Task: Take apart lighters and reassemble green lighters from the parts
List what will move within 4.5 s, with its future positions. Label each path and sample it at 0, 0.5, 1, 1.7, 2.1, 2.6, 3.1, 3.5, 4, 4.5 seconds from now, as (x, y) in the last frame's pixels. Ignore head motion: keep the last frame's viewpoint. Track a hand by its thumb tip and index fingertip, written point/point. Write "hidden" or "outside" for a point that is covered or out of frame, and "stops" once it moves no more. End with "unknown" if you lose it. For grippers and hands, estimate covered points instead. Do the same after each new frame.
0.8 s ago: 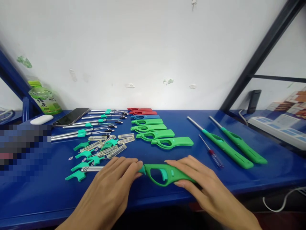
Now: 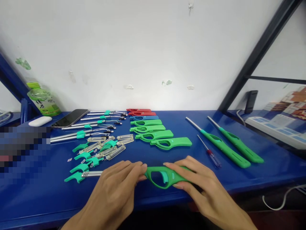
green long-neck lighter: (171, 176) (172, 169) (171, 174) (169, 172) (169, 172) (169, 168) stops
left hand: (131, 171)/(146, 167) (145, 170)/(153, 159) (142, 172)/(153, 162) (139, 170)/(151, 163) (145, 174)/(153, 163) (144, 171)/(153, 161) (118, 157)/(124, 155) (55, 148)/(64, 153) (83, 133)/(84, 139) (112, 131)/(111, 128)
right hand: (178, 181)/(164, 164) (178, 174)/(173, 163) (176, 184)/(170, 167) (182, 177)/(174, 170) (182, 173)/(175, 167) (179, 172)/(175, 167) (193, 163)/(188, 159) (201, 155)/(200, 150) (205, 153)/(200, 149) (207, 154)/(201, 149)

